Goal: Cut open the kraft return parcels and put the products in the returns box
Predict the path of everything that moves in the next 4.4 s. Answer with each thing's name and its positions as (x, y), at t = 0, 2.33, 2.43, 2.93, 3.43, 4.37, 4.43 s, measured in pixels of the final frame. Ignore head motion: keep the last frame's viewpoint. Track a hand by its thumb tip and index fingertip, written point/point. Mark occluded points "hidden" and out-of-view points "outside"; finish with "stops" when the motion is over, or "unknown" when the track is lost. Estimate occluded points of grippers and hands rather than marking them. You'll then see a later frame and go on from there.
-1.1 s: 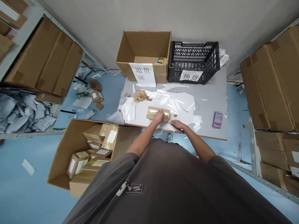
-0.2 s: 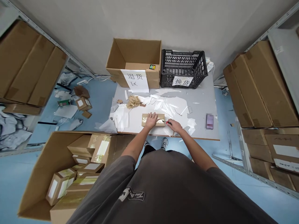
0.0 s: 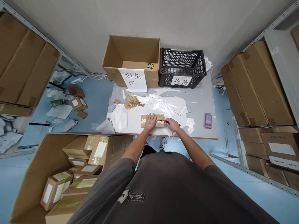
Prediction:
small taped kraft parcel: (152, 121) (146, 122) stops
red and black utility knife: (168, 123) hidden (164, 121) (164, 121) (163, 123) (170, 128) (170, 128)
left hand: (158, 120)/(157, 116) (151, 127)/(153, 120) (151, 127)/(153, 120) (150, 129)/(150, 118) (149, 129)/(150, 118) (152, 124)/(151, 115) (152, 124)/(150, 114)

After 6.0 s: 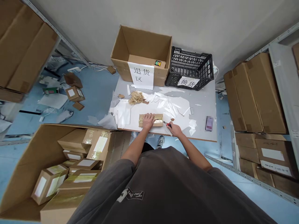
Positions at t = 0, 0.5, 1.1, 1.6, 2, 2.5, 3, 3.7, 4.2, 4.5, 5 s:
small taped kraft parcel: (151, 120) (151, 120) (152, 121) (154, 121) (151, 117) (152, 114) (152, 116) (151, 114) (151, 115) (152, 114) (154, 116)
red and black utility knife: (169, 125) (183, 119) (163, 112) (162, 126) (161, 125) (167, 123) (160, 117) (151, 108) (161, 118) (166, 123) (165, 119)
left hand: (155, 120)/(155, 114) (154, 120)/(154, 115) (152, 125)/(150, 120) (155, 124)/(149, 118) (146, 119)/(146, 120) (151, 120)/(151, 119) (150, 118)/(144, 111) (154, 120)/(149, 109) (153, 119)/(148, 109) (154, 119)/(148, 108) (156, 119)/(147, 111)
right hand: (168, 125)/(169, 125) (179, 119)/(181, 120) (157, 113)/(163, 112) (159, 123)/(158, 121) (160, 122)/(158, 119) (165, 123)/(162, 118) unknown

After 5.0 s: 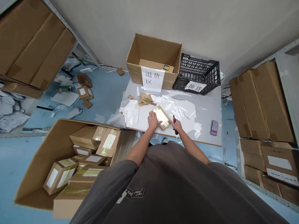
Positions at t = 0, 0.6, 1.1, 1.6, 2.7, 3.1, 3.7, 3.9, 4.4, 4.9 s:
small taped kraft parcel: (162, 117) (158, 118) (158, 119) stops
red and black utility knife: (172, 120) (171, 116) (173, 122) (173, 122) (173, 122) (176, 130) (176, 126) (174, 123) (191, 117) hidden
left hand: (163, 120)/(156, 111) (163, 125)/(164, 120) (164, 128)/(163, 121) (164, 128)/(164, 121) (163, 128)/(164, 123) (164, 128)/(164, 120) (165, 122)/(163, 113) (164, 120)/(162, 114) (164, 120)/(162, 115) (160, 121)/(158, 115)

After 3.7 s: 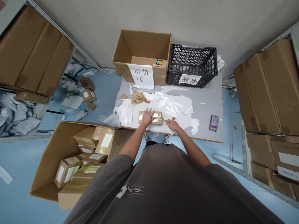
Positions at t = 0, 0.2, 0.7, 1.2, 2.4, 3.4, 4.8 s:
small taped kraft parcel: (150, 117) (150, 118) (151, 119) (149, 119) (145, 119) (145, 120) (146, 122)
red and black utility knife: (169, 123) (166, 121) (184, 114) hidden (160, 120) (166, 133) (181, 121)
left hand: (157, 120)/(155, 111) (156, 118)/(154, 112) (156, 118)/(155, 113) (152, 119)/(151, 114) (149, 128)/(151, 121) (152, 125)/(151, 116) (152, 120)/(151, 118)
right hand: (165, 121)/(167, 125) (163, 121)/(166, 122) (180, 114)/(182, 115) unknown

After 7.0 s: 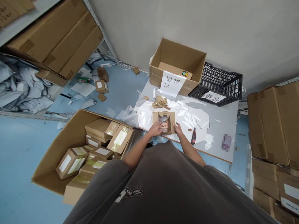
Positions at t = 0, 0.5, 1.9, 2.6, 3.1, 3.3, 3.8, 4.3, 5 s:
small taped kraft parcel: (164, 123) (163, 122) (164, 122) (165, 123) (161, 121) (158, 120) stops
small pink product box with colorful picture: hidden hidden hidden hidden (161, 121) (163, 120) (181, 124) (178, 128) (178, 127)
left hand: (164, 131)/(164, 127) (165, 136)/(166, 126) (160, 134)/(160, 135) (160, 133)/(161, 134) (155, 130)/(156, 133) (152, 130)/(154, 132) (175, 126)/(176, 123) (175, 131)/(174, 129) (178, 133)/(178, 127)
right hand: (173, 123)/(175, 122) (166, 124)/(164, 123) (158, 124)/(163, 118) (162, 124)/(163, 115) (162, 121)/(161, 120) (166, 120)/(167, 119) (181, 124)/(183, 122) (181, 132)/(181, 127) (179, 129)/(180, 130)

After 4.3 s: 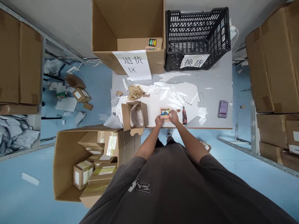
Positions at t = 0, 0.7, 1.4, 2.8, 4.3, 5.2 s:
small pink product box with colorful picture: (165, 113) (164, 112) (165, 114) (167, 115) (163, 104) (157, 103)
left hand: (164, 118)/(162, 115) (167, 119)/(165, 112) (151, 111)/(154, 114) (163, 112)/(163, 112) (163, 115)/(158, 104) (153, 113)/(150, 99)
right hand: (170, 117)/(169, 112) (165, 114)/(168, 114) (168, 116)/(169, 115) (169, 116)/(171, 115) (164, 113)/(168, 106) (162, 112)/(166, 104)

